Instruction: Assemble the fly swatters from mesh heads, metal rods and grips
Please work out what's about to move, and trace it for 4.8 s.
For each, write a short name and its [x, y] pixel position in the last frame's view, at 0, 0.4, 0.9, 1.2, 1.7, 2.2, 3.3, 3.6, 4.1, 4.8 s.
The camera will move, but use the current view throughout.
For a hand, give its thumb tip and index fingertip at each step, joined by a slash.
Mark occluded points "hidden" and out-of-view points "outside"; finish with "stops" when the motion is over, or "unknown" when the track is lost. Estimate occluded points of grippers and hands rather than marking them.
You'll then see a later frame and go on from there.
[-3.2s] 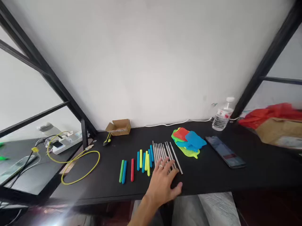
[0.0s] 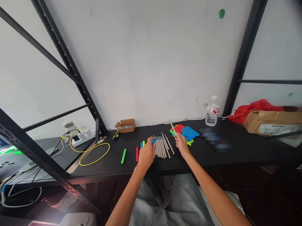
blue grip: [154, 141] [160, 143] [158, 144] [159, 144] [158, 147] [152, 145] [154, 141] [153, 141] [154, 140] [144, 140]
metal rod: hidden [178, 137] [175, 138] [175, 138] [174, 140] [166, 138] [168, 137] [168, 137] [168, 137] [158, 142]
left hand: [153, 144]/[152, 141] [159, 147]/[162, 142] [157, 147]/[162, 143] [157, 147]/[161, 143] [161, 147]/[162, 145] [155, 144]/[156, 142] [147, 142]/[148, 141] [147, 142]/[148, 141] [147, 142]/[148, 141] [153, 139]/[154, 138]

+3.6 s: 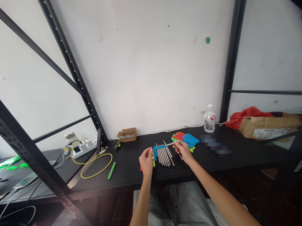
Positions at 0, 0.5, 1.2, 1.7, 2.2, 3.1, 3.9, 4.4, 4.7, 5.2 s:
blue grip: [158, 148] [158, 148] [148, 148] [145, 149] [151, 159] [146, 157] [150, 158] [147, 156] [145, 156] [145, 156]
metal rod: [172, 144] [172, 144] [162, 149] [162, 146] [158, 143] [158, 147] [155, 141] [157, 142] stops
blue mesh swatter head: [191, 139] [191, 139] [191, 139] [191, 139] [188, 138] [189, 139] [196, 130] [174, 128] [174, 132] [171, 137]
left hand: [152, 149]/[153, 149] [152, 149]/[152, 149] [157, 146]/[158, 146] [159, 145]/[158, 152] [158, 146]/[157, 145] [156, 147]/[156, 155] [156, 146]/[156, 144] [156, 146]/[156, 145] stops
right hand: [175, 141]/[175, 146] [174, 141]/[175, 148] [166, 150]/[165, 153] [165, 145]/[163, 143] [188, 138]/[192, 131] [190, 138]/[189, 137] [204, 130]/[204, 128] [178, 136]/[177, 128] [177, 133]/[178, 133] [178, 134]/[181, 141]

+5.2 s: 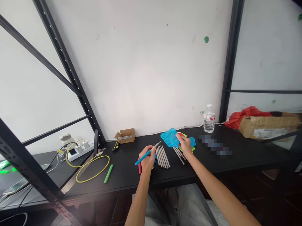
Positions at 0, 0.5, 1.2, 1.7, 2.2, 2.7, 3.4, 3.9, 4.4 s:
blue grip: [143, 158] [142, 159] [142, 157] [137, 155] [137, 155] stops
left hand: [154, 148]/[155, 148] [154, 148]/[155, 149] [153, 147]/[153, 145] [150, 146]/[151, 145] [150, 146]/[151, 145] [151, 146]/[152, 145] [151, 146]/[152, 145] [149, 146]/[151, 145] [148, 145]/[151, 147]
right hand: [177, 135]/[180, 142] [174, 139]/[178, 133] [174, 138]/[176, 132] [173, 139]/[174, 131] stops

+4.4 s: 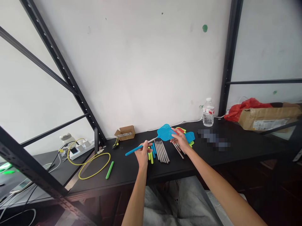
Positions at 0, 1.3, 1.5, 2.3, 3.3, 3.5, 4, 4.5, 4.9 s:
blue grip: [134, 150] [136, 150] [137, 153] [154, 150] [123, 163] [123, 162] [124, 161] [122, 167] [122, 167]
metal rod: [150, 141] [152, 141] [153, 141] [160, 141] [128, 151] [126, 153] stops
blue mesh swatter head: [166, 132] [166, 133] [166, 132] [170, 124] [133, 137] [128, 141] [130, 143] stops
metal rod: [180, 148] [180, 148] [180, 148] [180, 148] [180, 148] [180, 148] [180, 148] [172, 143] [172, 144]
left hand: [147, 142]/[149, 143] [150, 142]/[152, 140] [150, 143]/[152, 140] [155, 150]/[158, 157] [126, 158]/[126, 157] [126, 159]/[126, 156] [122, 159]/[120, 159] [142, 160]/[139, 162] [143, 161]/[139, 164]
right hand: [172, 134]/[171, 128] [171, 134]/[170, 129] [172, 133]/[172, 127] [171, 123]/[175, 121] [174, 138]/[172, 133] [177, 143]/[174, 141] [176, 146]/[173, 146] [177, 148]/[177, 149] [177, 149]/[175, 146]

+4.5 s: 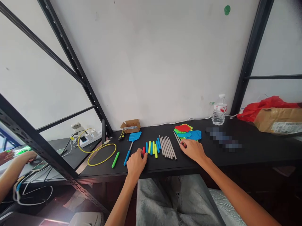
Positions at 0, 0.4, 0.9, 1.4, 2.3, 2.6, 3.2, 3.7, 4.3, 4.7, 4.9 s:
red grip: [144, 152] [145, 152] [143, 152] [159, 147] [167, 152] [167, 153] [166, 153] [163, 150] [161, 151] [159, 151] [159, 152]
metal rod: [178, 139] [178, 140] [177, 142] [183, 137] [186, 143] [186, 142] [183, 146] [177, 146] [174, 147] [171, 149] [171, 150]
left hand: [147, 153]/[143, 155] [148, 154]/[143, 157] [144, 156]/[141, 160] [157, 151]/[157, 150] [163, 155]/[165, 153] [163, 155]/[165, 154] [163, 155]/[165, 154] [157, 151]/[161, 152] [156, 151]/[159, 153] stops
right hand: [182, 144]/[183, 146] [182, 145]/[180, 143] [182, 150]/[183, 151] [176, 142]/[178, 141] [180, 144]/[181, 144] [180, 145]/[180, 145] [178, 146]/[176, 144] [189, 140]/[185, 139] [185, 140]/[180, 143] [181, 143]/[178, 149] [180, 143]/[178, 151]

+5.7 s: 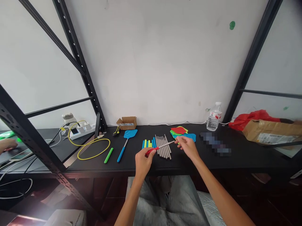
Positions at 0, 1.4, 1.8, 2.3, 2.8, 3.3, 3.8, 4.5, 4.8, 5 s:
metal rod: [167, 144] [160, 141] [160, 141] [161, 141] [166, 145] stops
red mesh swatter head: [179, 130] [174, 129] [181, 121] [183, 133] [187, 136] [187, 137] [187, 136] [186, 139] stops
right hand: [178, 136]/[175, 140] [181, 134]/[178, 130] [185, 125]/[186, 124] [179, 140]/[180, 140] [180, 143]/[180, 142] [180, 143]/[180, 142] [181, 143]/[179, 142] [181, 143]/[178, 143] [180, 143]/[177, 144] [179, 143]/[176, 144]

